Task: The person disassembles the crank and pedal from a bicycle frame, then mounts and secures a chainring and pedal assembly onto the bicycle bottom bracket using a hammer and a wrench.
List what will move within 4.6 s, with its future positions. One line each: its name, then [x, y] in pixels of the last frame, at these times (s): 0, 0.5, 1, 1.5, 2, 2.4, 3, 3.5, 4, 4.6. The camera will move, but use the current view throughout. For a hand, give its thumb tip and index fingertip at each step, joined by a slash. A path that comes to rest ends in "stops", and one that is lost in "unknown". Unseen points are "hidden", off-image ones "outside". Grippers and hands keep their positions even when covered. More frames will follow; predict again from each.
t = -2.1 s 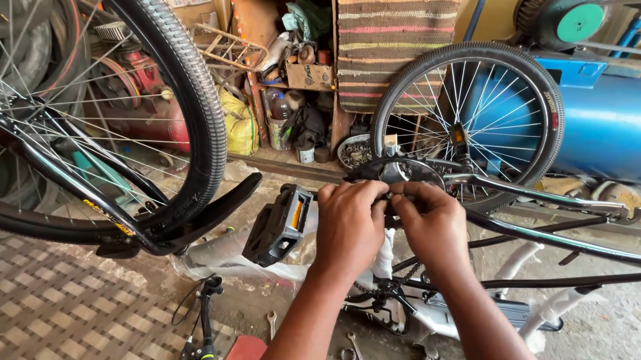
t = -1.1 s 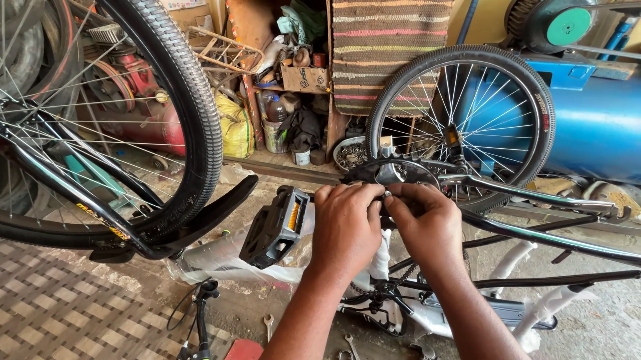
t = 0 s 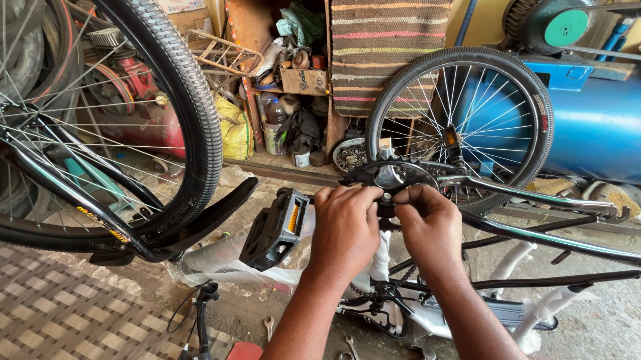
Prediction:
silver wrench: hidden hidden hidden outside [315, 358] [314, 339] [312, 318] [380, 248] [401, 221] [410, 221]
black crankset with pedal and chainring: [343, 201] [343, 201] [343, 205] [354, 198] [354, 198] [354, 198] [354, 198] [346, 214] stops
left hand: [373, 204]/[379, 193] [373, 205]/[380, 194] [390, 198]/[379, 201] [400, 235]/[391, 209] [362, 318]/[352, 291] [345, 310]/[333, 283] [356, 269]/[353, 249] [363, 221]/[359, 211] [365, 221]/[370, 196] [362, 226]/[377, 195]
right hand: [400, 206]/[396, 197] [403, 210]/[396, 197] [405, 210]/[404, 198] [394, 257]/[397, 253] outside outside [313, 328]/[322, 325] [403, 238]/[402, 225] [418, 221]/[410, 203] [418, 224]/[414, 222]

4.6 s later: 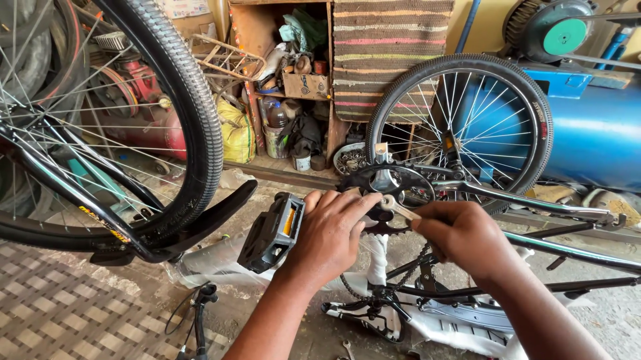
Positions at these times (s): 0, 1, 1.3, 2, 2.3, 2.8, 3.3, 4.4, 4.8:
silver wrench: [406, 212] [411, 215] [410, 216] [398, 227] [415, 201] [401, 215] [394, 220] [401, 220] [396, 223]
small silver nut: [388, 202] [389, 203] [386, 205] [379, 200] [373, 202] [380, 203] stops
left hand: [360, 223]/[376, 192] [358, 226]/[377, 192] [358, 226]/[378, 192] [359, 227]/[369, 193] [359, 222]/[352, 205] [357, 218]/[340, 206] stops
right hand: [415, 221]/[412, 219] [425, 219]/[413, 208] [422, 216]/[410, 209] [394, 215]/[375, 223] [411, 206]/[412, 197] [400, 218]/[398, 201] [400, 223]/[398, 213] [414, 221]/[401, 205] [411, 220]/[402, 203]

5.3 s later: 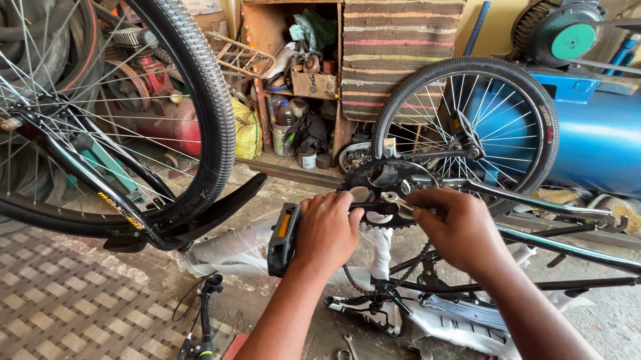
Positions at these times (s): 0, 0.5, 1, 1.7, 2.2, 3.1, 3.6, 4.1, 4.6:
silver wrench: [405, 204] [405, 204] [430, 170] [402, 207] [397, 202] [401, 200] [394, 196] [389, 202] [404, 207]
left hand: [361, 210]/[350, 202] [362, 210]/[352, 201] [370, 211]/[368, 194] [361, 211]/[358, 199] [363, 213]/[373, 191] [366, 209]/[367, 197] [362, 211]/[368, 201] [357, 207]/[368, 199] [346, 205]/[334, 195]
right hand: [415, 212]/[413, 198] [414, 212]/[410, 197] [436, 187]/[419, 185] [407, 215]/[401, 198] [398, 212]/[395, 194] [400, 208]/[400, 196] [395, 203]/[394, 190] [387, 206]/[396, 200] [403, 211]/[393, 192]

